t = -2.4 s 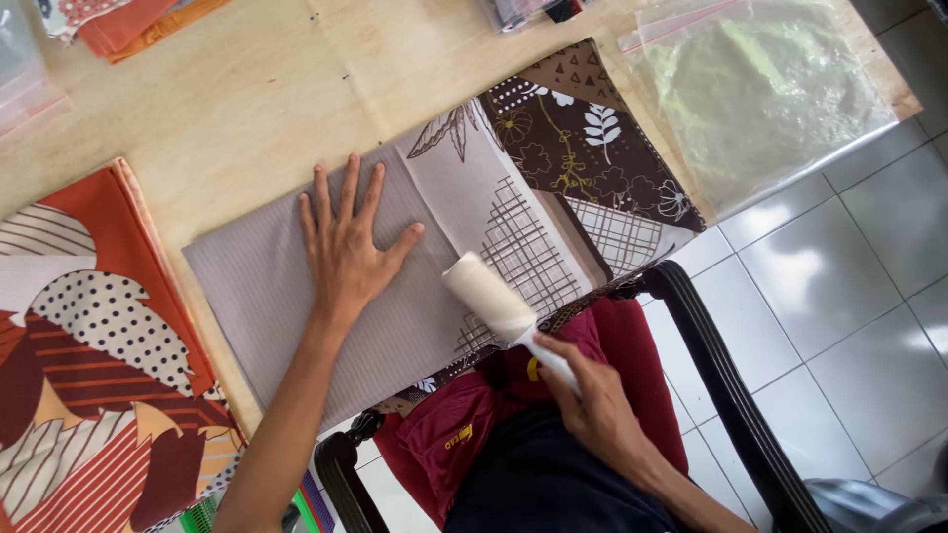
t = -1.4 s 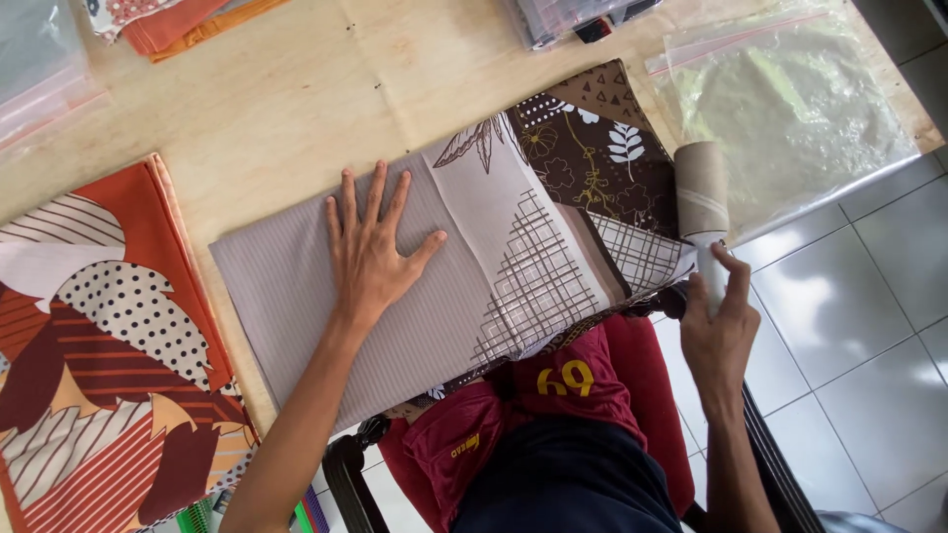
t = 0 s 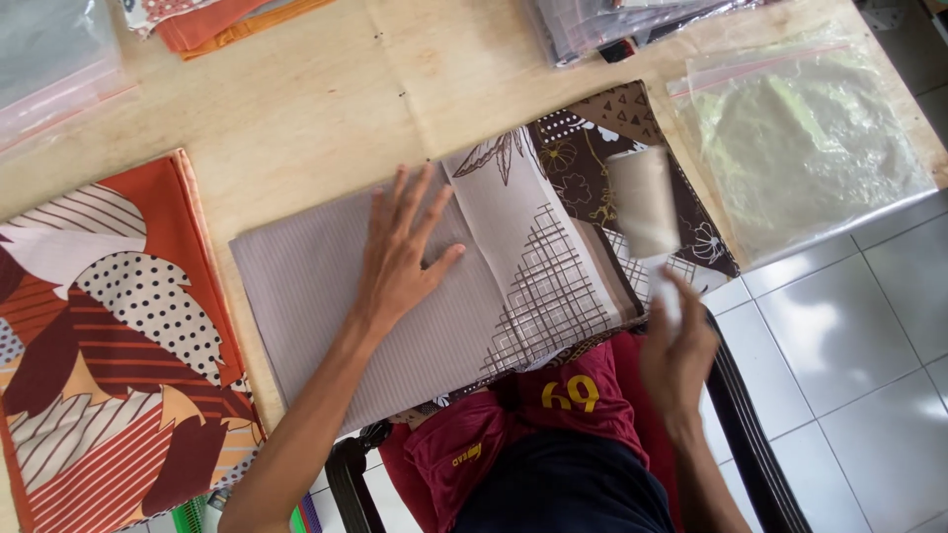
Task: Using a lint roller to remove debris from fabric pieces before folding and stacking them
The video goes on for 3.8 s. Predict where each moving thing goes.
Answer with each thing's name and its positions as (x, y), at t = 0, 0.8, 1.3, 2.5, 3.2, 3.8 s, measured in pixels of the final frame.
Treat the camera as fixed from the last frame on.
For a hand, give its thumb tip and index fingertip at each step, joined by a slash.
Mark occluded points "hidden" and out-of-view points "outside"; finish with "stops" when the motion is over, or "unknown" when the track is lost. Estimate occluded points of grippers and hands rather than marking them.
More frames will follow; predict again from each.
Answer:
white lint roller: (649, 222) (549, 221) (641, 149) (610, 140) (577, 155) (528, 186)
left hand: (461, 249)/(451, 186) (470, 259)/(447, 197) (469, 259)/(436, 193) (471, 261)/(432, 184) stops
right hand: (655, 302)/(660, 272) (573, 288)/(572, 258) (651, 216)/(660, 196) (629, 200)/(635, 181) (604, 213)/(606, 196) (566, 244)/(566, 224)

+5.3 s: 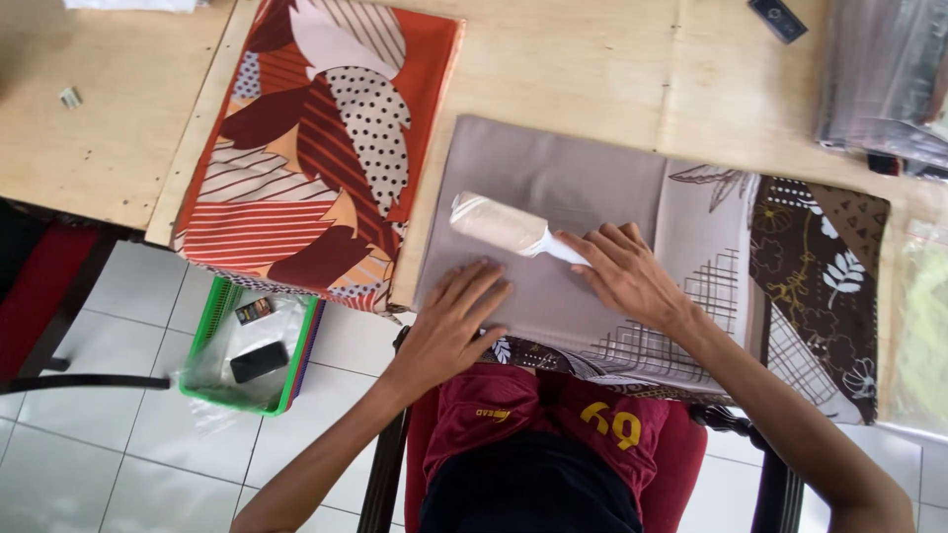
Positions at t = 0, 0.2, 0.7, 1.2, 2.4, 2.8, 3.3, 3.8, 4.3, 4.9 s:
white lint roller: (517, 232) (486, 248) (445, 163) (372, 171) (369, 206) (367, 205) (371, 207) (370, 211) (367, 200) (363, 199)
left hand: (510, 332)/(513, 288) (483, 341)/(487, 302) (433, 326)/(416, 318) (406, 320)/(406, 328) (400, 313)/(405, 319) (408, 314)/(410, 316) (407, 313)/(409, 318) (403, 314)/(408, 320) (400, 313)/(407, 319) (398, 310)/(402, 314)
right hand: (578, 265)/(557, 236) (547, 269)/(527, 243) (500, 201)/(504, 200) (439, 179)/(440, 178) (442, 195)/(427, 199) (440, 194)/(426, 197) (444, 193)/(421, 193) (444, 194)/(423, 195) (445, 183)/(416, 185) (442, 184)/(400, 173)

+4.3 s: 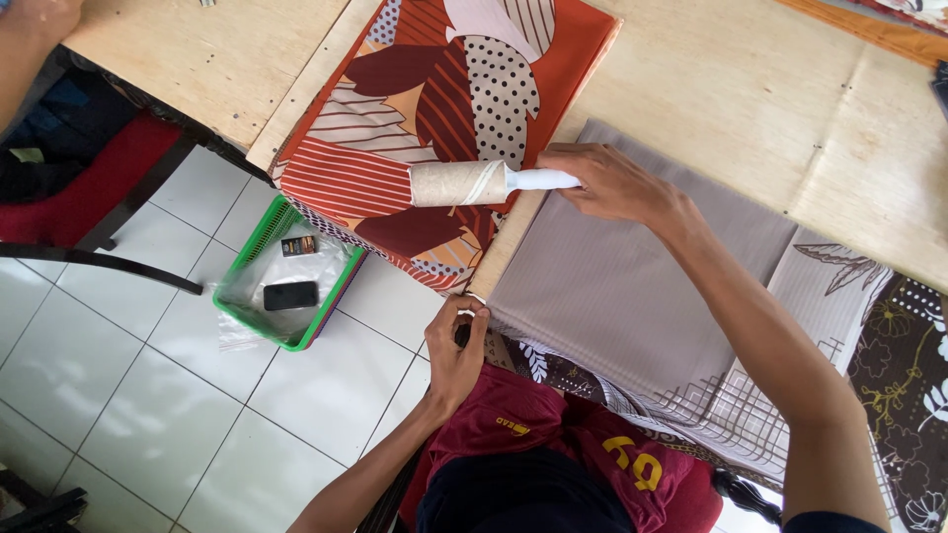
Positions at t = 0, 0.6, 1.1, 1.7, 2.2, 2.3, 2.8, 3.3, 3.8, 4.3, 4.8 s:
white lint roller: (478, 182) (472, 179) (566, 259) (633, 140) (612, 167) (618, 154) (592, 207) (585, 236) (542, 350) (553, 322) (678, 387)
left hand: (481, 305)/(485, 312) (480, 302)/(482, 306) (488, 304)/(483, 306) (487, 303)/(486, 311) (486, 307)/(499, 286) (485, 307)/(503, 285) (488, 303)/(503, 286) (647, 193)/(652, 206) (645, 195)/(633, 196) (561, 261)/(579, 240) (598, 289)/(606, 256)
right hand: (563, 187)/(534, 181) (555, 185)/(518, 163) (622, 295)/(621, 293) (672, 183)/(683, 175) (654, 205)/(655, 185) (659, 192)/(663, 169) (639, 254)/(633, 229) (632, 278)/(629, 249) (588, 414)/(579, 381) (525, 371)/(509, 373) (642, 439)/(635, 431)

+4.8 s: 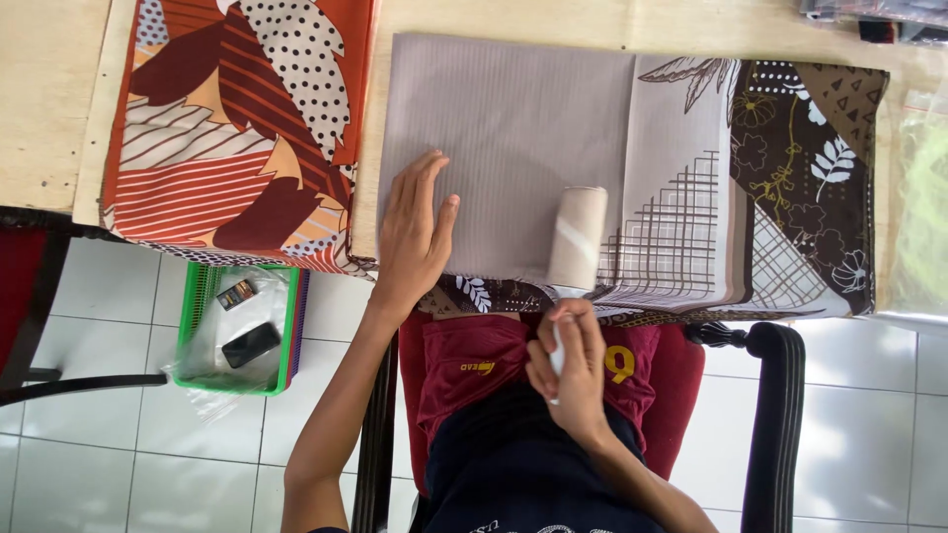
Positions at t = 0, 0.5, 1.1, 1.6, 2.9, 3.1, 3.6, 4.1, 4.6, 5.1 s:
white lint roller: (575, 258) (535, 250) (516, 255) (614, 255) (851, 271) (711, 267) (811, 281) (888, 276) (700, 109) (884, 97)
left hand: (453, 195)/(450, 159) (451, 197)/(449, 169) (464, 201)/(454, 167) (488, 211)/(455, 156) (494, 219)/(461, 155) (495, 218)/(464, 156) (495, 218)/(464, 157) (498, 218)/(468, 155) (638, 146)/(654, 79) (637, 154)/(655, 71)
right hand: (563, 321)/(551, 316) (536, 312)/(519, 312) (520, 314)/(505, 329) (598, 336)/(578, 326) (811, 334)/(787, 327) (702, 341)/(681, 330) (778, 351)/(753, 340) (840, 331)/(817, 318) (695, 180)/(710, 162) (846, 154)/(879, 138)

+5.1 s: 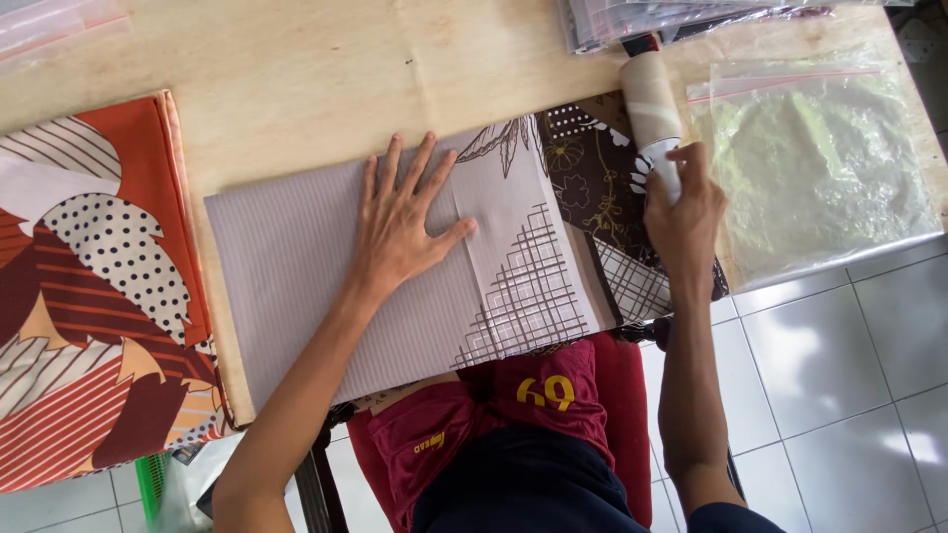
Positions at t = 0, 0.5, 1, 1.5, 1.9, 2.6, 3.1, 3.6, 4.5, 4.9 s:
white lint roller: (655, 118) (557, 148) (565, 140) (621, 110) (500, 141) (407, 162) (278, 214) (473, 119) (336, 305) (329, 315)
left hand: (473, 230)/(456, 156) (473, 228)/(452, 155) (437, 196)/(416, 135) (432, 200)/(403, 137) (369, 211)/(316, 150) (303, 230)/(260, 185) (281, 222)/(251, 184) (288, 227)/(248, 183) (279, 185)/(301, 166) (287, 198)/(298, 162)
right hand: (648, 173)/(665, 155) (564, 210)/(573, 188) (567, 203)/(580, 184) (624, 162)/(633, 149) (507, 215)/(510, 189) (427, 214)/(419, 217) (319, 260)/(322, 239) (479, 175)/(495, 158) (379, 302)/(376, 290) (379, 308)/(368, 289)

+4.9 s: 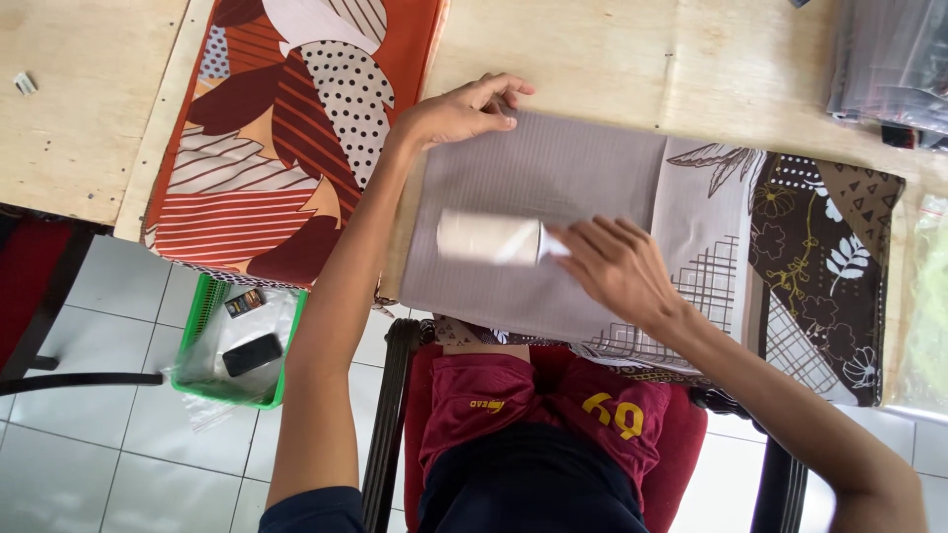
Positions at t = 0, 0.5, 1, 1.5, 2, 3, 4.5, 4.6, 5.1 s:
white lint roller: (504, 240) (500, 343) (542, 189) (532, 98) (590, 118) (599, 261) (742, 308) (806, 325) (716, 324)
left hand: (510, 124)/(533, 98) (515, 119)/(530, 93) (512, 288)/(508, 236) (507, 304)/(521, 254) (495, 155)/(505, 142) (555, 138)/(545, 125) (612, 217)/(610, 186) stops
right hand: (552, 255)/(550, 233) (550, 353)/(542, 328) (590, 214)/(585, 195) (575, 121)/(577, 105) (627, 149)/(630, 131) (642, 292)/(640, 267) (715, 380)/(702, 375) (770, 384)/(753, 383) (703, 393)/(684, 382)

